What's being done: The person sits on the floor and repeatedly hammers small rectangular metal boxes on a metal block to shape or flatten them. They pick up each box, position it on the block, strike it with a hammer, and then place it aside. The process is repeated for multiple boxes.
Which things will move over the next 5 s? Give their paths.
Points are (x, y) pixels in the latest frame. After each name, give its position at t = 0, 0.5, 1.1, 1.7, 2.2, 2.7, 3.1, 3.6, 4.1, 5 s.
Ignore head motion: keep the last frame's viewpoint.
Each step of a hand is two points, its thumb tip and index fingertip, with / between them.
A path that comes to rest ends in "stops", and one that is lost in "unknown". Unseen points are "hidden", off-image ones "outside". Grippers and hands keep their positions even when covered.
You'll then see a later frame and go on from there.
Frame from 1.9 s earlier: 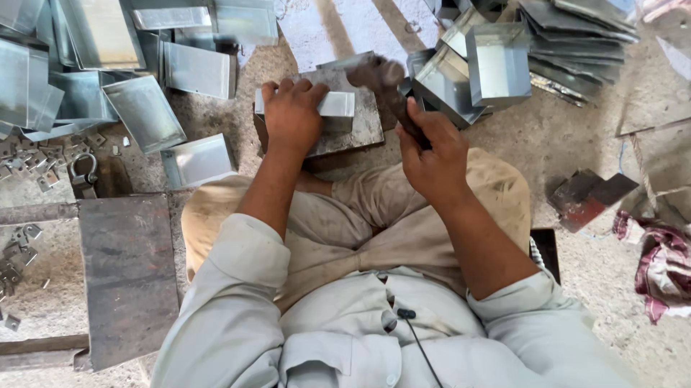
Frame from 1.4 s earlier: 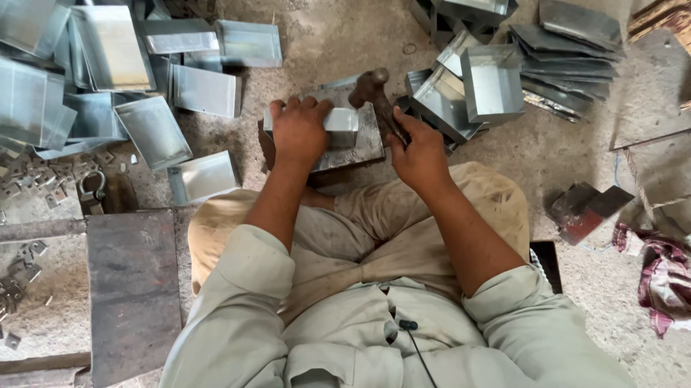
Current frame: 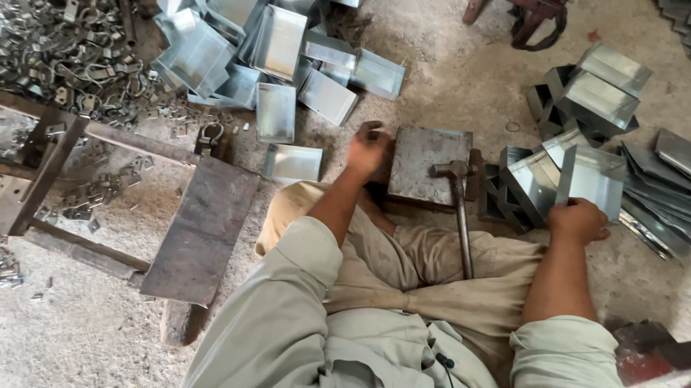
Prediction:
ball-peen hammer: (460, 205) (460, 205) (475, 197) (531, 165) (506, 145) (575, 158) (497, 105) (451, 114) (448, 111) (515, 181)
shallow sheet-metal box: (592, 183) (500, 142) (431, 138) (434, 152) (434, 151) (448, 154) (450, 154) (446, 151) (442, 152) (438, 157)
left hand: (389, 132)/(382, 123) (412, 146)/(412, 146) (399, 137)/(413, 117) (415, 151)/(426, 144) (417, 151)/(428, 144) (422, 149)/(421, 138) (426, 155)/(424, 137) (429, 152)/(426, 136) (427, 149)/(422, 137) (421, 149)/(414, 133)
right hand: (559, 200)/(564, 201) (493, 180)/(500, 182) (474, 204)/(484, 192) (514, 174)/(525, 166) (491, 167)/(505, 150) (555, 179)/(564, 166) (480, 134)/(485, 130) (455, 141)/(463, 119) (452, 141)/(467, 111) (504, 189)/(512, 176)

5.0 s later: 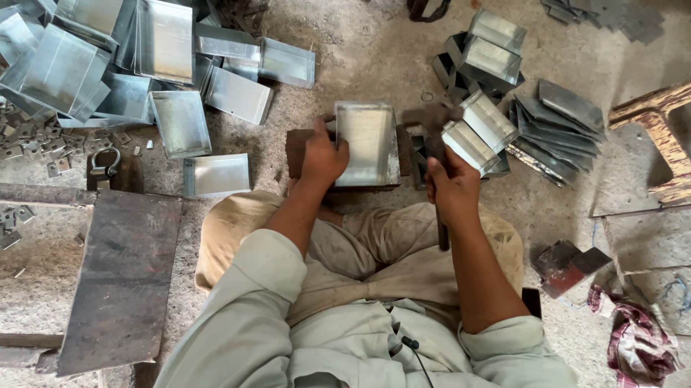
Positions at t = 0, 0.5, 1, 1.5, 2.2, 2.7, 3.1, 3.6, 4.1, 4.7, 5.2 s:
ball-peen hammer: (436, 151) (420, 183) (394, 143) (414, 179) (417, 185) (455, 141) (411, 139) (561, 127) (433, 151) (455, 79) (456, 166)
shallow sheet-metal box: (363, 144) (334, 167) (333, 162) (334, 161) (335, 179) (351, 150) (348, 150) (348, 154) (332, 145) (375, 145) (379, 150)
left hand: (344, 138)/(333, 123) (343, 147)/(344, 142) (343, 158)/(347, 128) (344, 151)/(336, 122) (314, 162)/(313, 124) (352, 148)/(361, 132) (346, 150)/(358, 132) (349, 143)/(354, 134) (331, 152)/(337, 128) (349, 147)/(345, 125) (351, 153)/(356, 128)
right hand: (428, 161)/(432, 147) (413, 181)/(411, 184) (402, 166)/(408, 145) (409, 172)/(407, 175) (412, 178)/(414, 180) (448, 163)/(466, 138) (412, 166)/(420, 137) (535, 139)/(529, 139) (430, 172)/(439, 148) (447, 111)/(458, 85) (442, 173)/(442, 165)

